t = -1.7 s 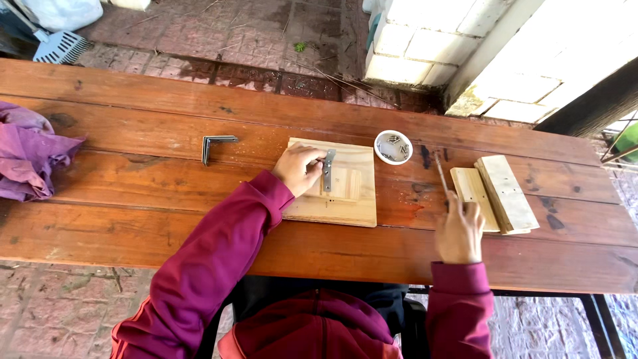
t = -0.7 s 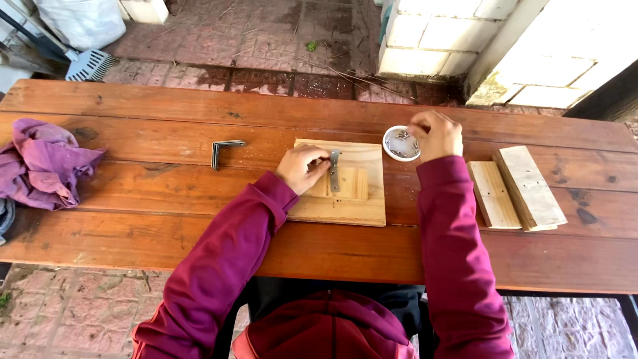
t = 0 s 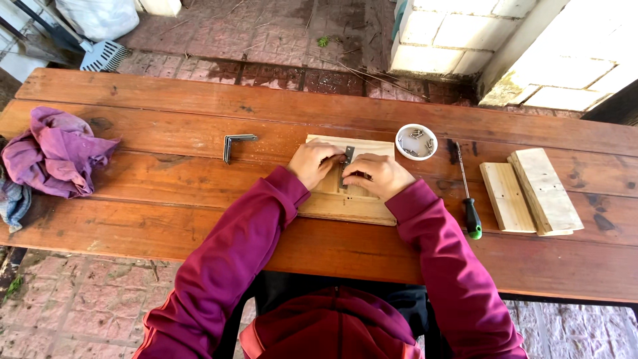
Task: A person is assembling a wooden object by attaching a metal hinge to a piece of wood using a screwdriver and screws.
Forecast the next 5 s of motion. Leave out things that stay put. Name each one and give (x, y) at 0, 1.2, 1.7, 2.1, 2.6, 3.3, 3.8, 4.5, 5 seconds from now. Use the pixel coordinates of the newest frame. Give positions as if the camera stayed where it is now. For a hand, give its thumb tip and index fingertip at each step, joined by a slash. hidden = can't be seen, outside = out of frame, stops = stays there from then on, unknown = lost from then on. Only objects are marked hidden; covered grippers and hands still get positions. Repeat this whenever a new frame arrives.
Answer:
screwdriver with black and green handle: (467, 194) (467, 194) (467, 194) (467, 194) (467, 194) (467, 194) (467, 194) (466, 189) (512, 197)
right hand: (341, 181)/(343, 175) (350, 178)/(351, 177) (348, 179)/(349, 178) (345, 183)/(349, 177) (341, 185)/(344, 178) (339, 185)/(344, 178) (334, 188)/(343, 177) (440, 200)/(461, 191) (506, 202)/(512, 190)

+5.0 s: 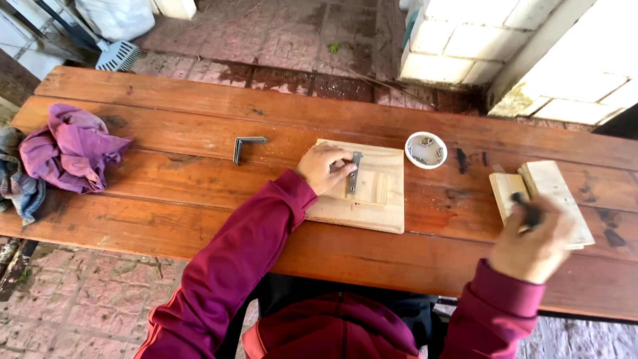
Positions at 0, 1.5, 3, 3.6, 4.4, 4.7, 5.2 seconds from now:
screwdriver with black and green handle: (526, 209) (376, 147) (371, 148) (371, 146) (362, 153) stops
left hand: (355, 166)/(353, 162) (362, 180)/(367, 177) (365, 181)/(365, 177) stops
right hand: (519, 214)/(526, 202) (383, 137)/(385, 106) (361, 115)/(399, 122) (368, 133)/(382, 118) (362, 157)/(373, 142) (366, 159)/(377, 143) (362, 160)/(371, 146)

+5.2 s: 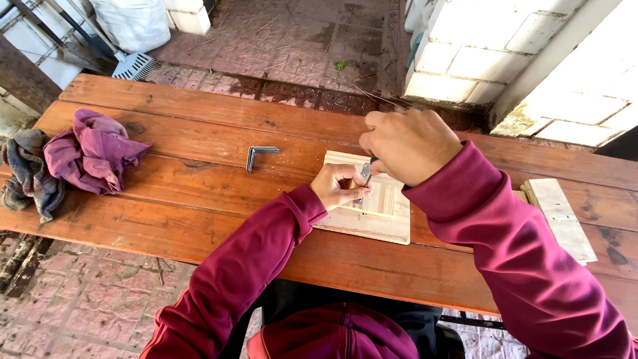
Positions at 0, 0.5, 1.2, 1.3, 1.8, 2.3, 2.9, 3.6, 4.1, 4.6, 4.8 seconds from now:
screwdriver with black and green handle: (374, 164) (370, 177) (369, 180) (370, 178) (371, 175) (367, 181) (371, 178) (377, 174) (391, 174) (501, 213) (482, 229)
metal angle bracket: (363, 182) (363, 183) (362, 182) (363, 182) (363, 182) (362, 186) (361, 196) (363, 186) stops
left hand: (370, 195)/(369, 187) (370, 194)/(368, 187) (370, 196)/(369, 188) (370, 195)/(369, 187) (371, 195)/(368, 188) (369, 195)/(366, 188) (373, 193)/(371, 186) (375, 190)/(370, 182) (366, 190)/(366, 186) (351, 174)/(355, 167) (354, 176)/(356, 172)
right hand: (372, 171)/(380, 157) (371, 170)/(382, 155) (376, 171)/(391, 154) (376, 170)/(389, 154) (373, 173)/(385, 154) (367, 172)/(380, 157) (357, 158)/(361, 150) (390, 118)/(377, 142) (417, 161)/(389, 161) (498, 234)/(521, 232) (480, 242)/(494, 234)

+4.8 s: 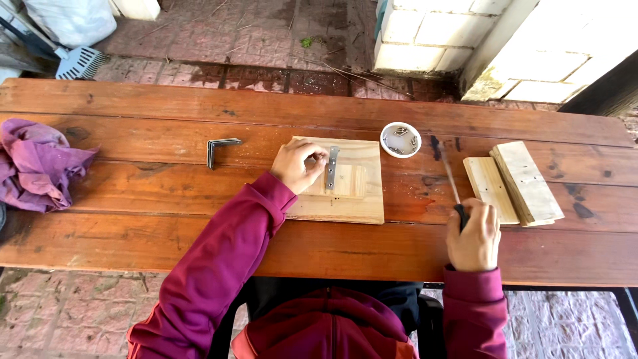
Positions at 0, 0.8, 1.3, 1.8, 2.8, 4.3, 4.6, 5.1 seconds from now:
small wooden block: (338, 181) (338, 180) (341, 153) (335, 143) (362, 116) (351, 139) (350, 138) (345, 140)
metal angle bracket: (331, 168) (334, 168) (346, 133) (345, 123) (341, 125) (326, 153) (324, 151) (319, 154)
small metal screw: (330, 184) (330, 184) (343, 155) (343, 144) hidden hidden hidden hidden
left hand: (325, 160)/(327, 156) (324, 160)/(326, 158) (324, 164)/(329, 136) (323, 155)/(318, 131) (355, 182)/(348, 140) (333, 154)/(326, 122) (332, 152)/(325, 123) (329, 151)/(324, 128)
right hand: (456, 213)/(469, 203) (351, 208)/(354, 165) (355, 177)/(359, 140) (358, 161)/(368, 124) (342, 156)/(352, 123) (341, 151)/(334, 140) (341, 154)/(335, 141) (333, 160)/(341, 139)

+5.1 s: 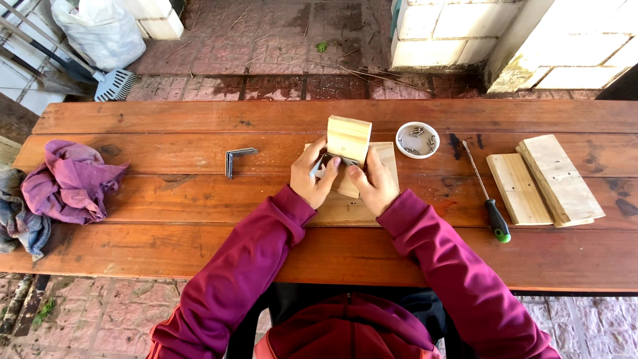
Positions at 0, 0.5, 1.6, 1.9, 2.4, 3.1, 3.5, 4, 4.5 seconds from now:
small wooden block: (348, 148) (351, 143) (343, 144) (336, 136) (345, 143) (354, 143) stops
metal angle bracket: (328, 161) (332, 164) (333, 162) (333, 153) (344, 162) (348, 159) stops
left hand: (337, 158)/(331, 135) (345, 169)/(331, 143) (339, 159)/(327, 128) (335, 151)/(318, 135) (341, 152)/(320, 137) (344, 151)/(326, 132) (342, 152)/(327, 133) (339, 152)/(335, 135) (342, 152)/(337, 134)
right hand: (342, 166)/(350, 144) (352, 163)/(360, 156) (355, 156)/(362, 129) (364, 146)/(380, 116) (383, 149)/(384, 136) (386, 149)/(392, 137) (349, 175)/(347, 172) (352, 180)/(347, 175) (356, 177)/(354, 172)

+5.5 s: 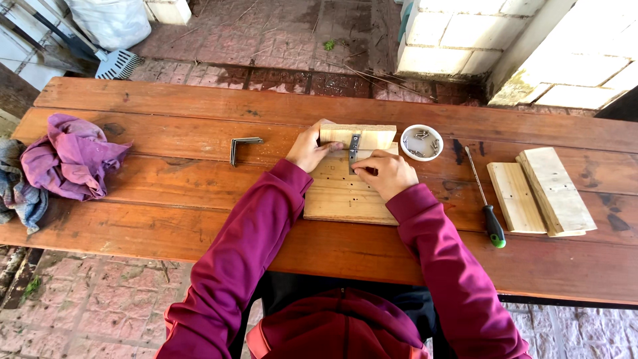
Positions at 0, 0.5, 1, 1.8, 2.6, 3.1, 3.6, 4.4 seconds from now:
right hand: (357, 171)/(355, 166) (378, 148)/(383, 151) (422, 151)/(422, 149) (436, 138)/(443, 133) (359, 169)/(356, 167) (356, 169)/(353, 169) (351, 172)/(353, 167) (350, 173)/(351, 165)

